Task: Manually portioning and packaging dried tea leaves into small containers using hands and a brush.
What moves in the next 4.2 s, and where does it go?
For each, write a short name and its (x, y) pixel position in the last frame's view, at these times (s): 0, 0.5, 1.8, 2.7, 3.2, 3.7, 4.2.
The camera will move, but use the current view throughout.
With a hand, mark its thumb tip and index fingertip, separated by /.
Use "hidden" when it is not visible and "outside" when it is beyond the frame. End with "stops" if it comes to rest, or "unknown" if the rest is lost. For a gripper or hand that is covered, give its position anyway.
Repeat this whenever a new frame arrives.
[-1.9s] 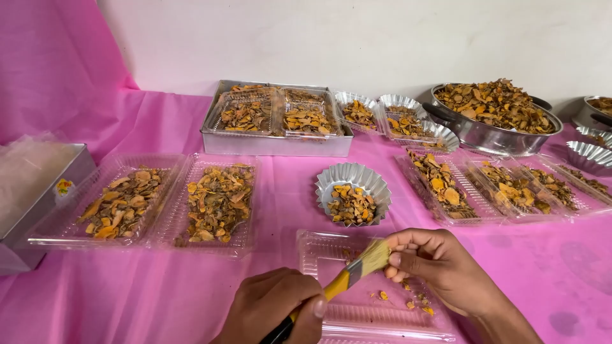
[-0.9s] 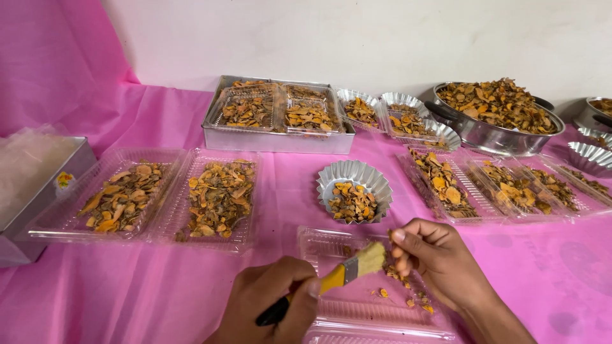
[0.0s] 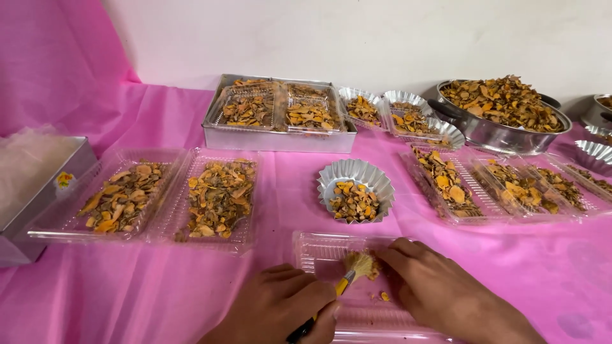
small heap of dried orange-brown pieces: (373, 272) (380, 279) (380, 290) (384, 293) (387, 293) (384, 297) (380, 294)
left hand: (330, 298)/(324, 307) (334, 298)/(321, 305) (343, 307)/(331, 306) (347, 305)/(338, 303) (337, 294)/(335, 292) (337, 296)/(342, 288) (338, 296)/(342, 286)
right hand: (393, 281)/(370, 252) (403, 284)/(374, 262) (403, 304)/(403, 303) (415, 298)/(375, 265) (403, 293)/(371, 265) (393, 293)/(375, 272) (410, 318)/(406, 324)

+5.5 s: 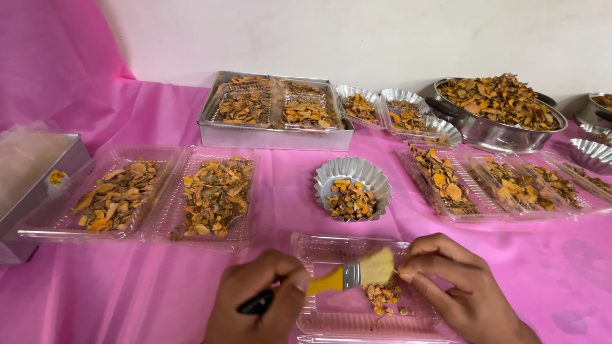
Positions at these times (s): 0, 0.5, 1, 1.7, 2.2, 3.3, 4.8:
yellow-handled paintbrush: (327, 282) (315, 260) (309, 257) (325, 274) (335, 284) (311, 256) (336, 291)
left hand: (303, 282)/(306, 295) (290, 262)/(295, 273) (289, 256)/(286, 269) (305, 279)/(306, 285) (321, 292)/(322, 294) (287, 253)/(290, 268) (322, 291)/(319, 301)
right hand: (409, 278)/(397, 270) (386, 282)/(388, 259) (401, 283)/(387, 271) (392, 280)/(392, 284) (394, 260)/(391, 271) (383, 202)/(401, 229) (400, 259)/(390, 264)

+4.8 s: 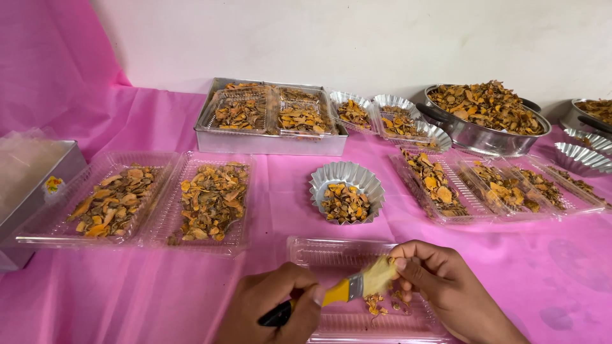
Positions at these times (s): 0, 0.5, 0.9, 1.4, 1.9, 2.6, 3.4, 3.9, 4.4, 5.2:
yellow-handled paintbrush: (335, 293) (336, 280) (309, 261) (322, 279) (326, 275) (324, 267) (310, 252) (303, 245) (317, 272) (317, 269)
small heap of dried orange-brown pieces: (381, 302) (381, 302) (381, 302) (379, 298) (375, 300) (372, 297) (371, 298) (342, 203) stops
left hand: (321, 293)/(318, 303) (319, 285)/(320, 294) (293, 263)/(288, 277) (311, 277)/(308, 286) (313, 278)/(313, 279) (310, 271)/(308, 273) (292, 259)/(292, 265) (285, 252)/(287, 260) (305, 270)/(300, 278) (306, 268)/(301, 275)
right hand: (396, 263)/(387, 267) (404, 255)/(387, 255) (380, 209)/(373, 205) (388, 294)/(364, 278) (391, 294)/(368, 282) (390, 304)/(352, 286) (376, 302)/(375, 303) (372, 195)/(362, 179) (373, 281)/(358, 272) (381, 294)/(351, 282)

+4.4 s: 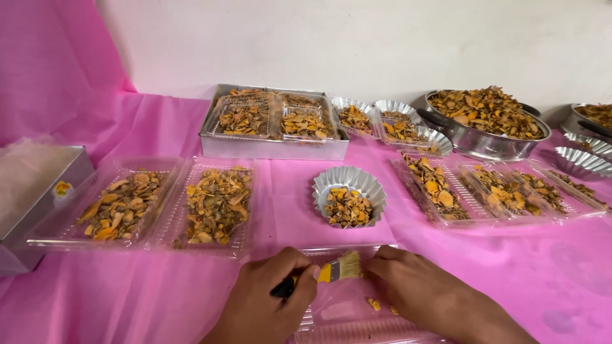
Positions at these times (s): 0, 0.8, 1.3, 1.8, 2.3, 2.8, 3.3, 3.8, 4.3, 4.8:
right hand: (376, 284)/(362, 275) (385, 297)/(355, 286) (364, 305)/(353, 309) (383, 224)/(389, 244) (384, 300)/(379, 306) (391, 306)/(378, 313) (385, 309)/(380, 312) (357, 315)/(369, 326) (376, 210)/(374, 218) (362, 302)/(343, 295)

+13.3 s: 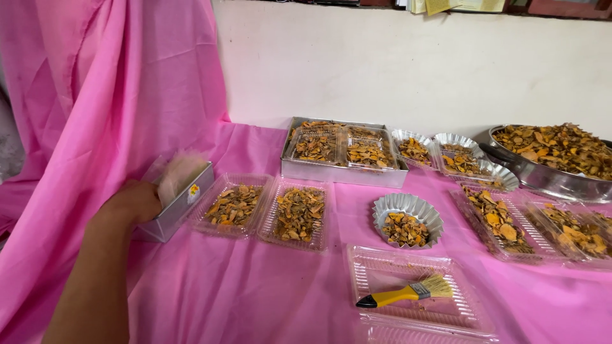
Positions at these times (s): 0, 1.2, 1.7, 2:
small clear plastic bag: hidden (162, 169) (118, 139) (146, 149)
left hand: (153, 204)/(159, 206) (160, 167)/(155, 185) (122, 170)/(135, 169) (151, 190)/(167, 204)

